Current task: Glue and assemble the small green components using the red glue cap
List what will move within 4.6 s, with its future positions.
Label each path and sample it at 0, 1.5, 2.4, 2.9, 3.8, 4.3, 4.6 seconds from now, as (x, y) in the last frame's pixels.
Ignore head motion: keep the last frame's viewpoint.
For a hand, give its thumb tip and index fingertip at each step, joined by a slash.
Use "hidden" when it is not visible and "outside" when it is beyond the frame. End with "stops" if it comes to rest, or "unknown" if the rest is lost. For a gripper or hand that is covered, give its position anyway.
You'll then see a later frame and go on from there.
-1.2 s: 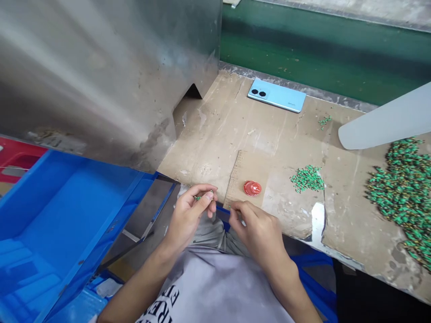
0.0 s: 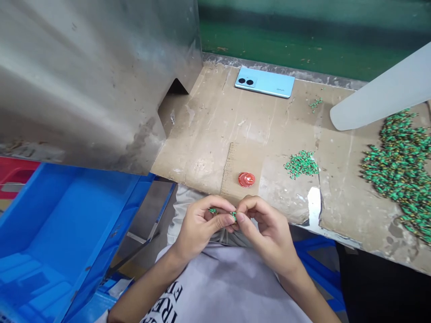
small green component: (234, 214) (231, 224) (234, 220) (233, 219) (235, 228) (238, 225) hidden
small bunch of green components: (213, 211) hidden hidden hidden hidden hidden (211, 196)
left hand: (224, 217)/(219, 212) (226, 220)/(216, 224) (221, 219)/(227, 218) (215, 219)/(221, 224) (232, 235)/(201, 230) (227, 223)/(201, 228) (210, 196)/(201, 194)
right hand: (221, 211)/(224, 221) (222, 228)/(218, 230) (231, 223)/(221, 226) (229, 222)/(221, 231) (224, 229)/(222, 229) (225, 225)/(222, 229) (343, 186)/(349, 187)

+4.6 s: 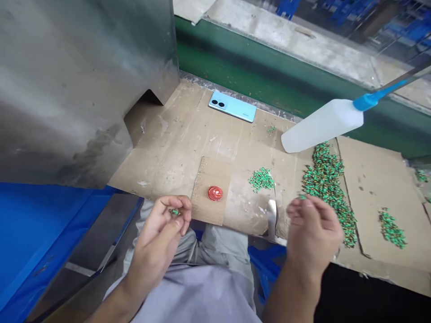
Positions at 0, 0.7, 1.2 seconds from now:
small bunch of green components: (176, 213) (181, 229) (185, 240)
left hand: (175, 213)/(166, 211) (170, 206)/(171, 216) (192, 228)/(197, 240)
right hand: (284, 199)/(288, 200) (243, 190)/(240, 193) (249, 197)/(247, 199)

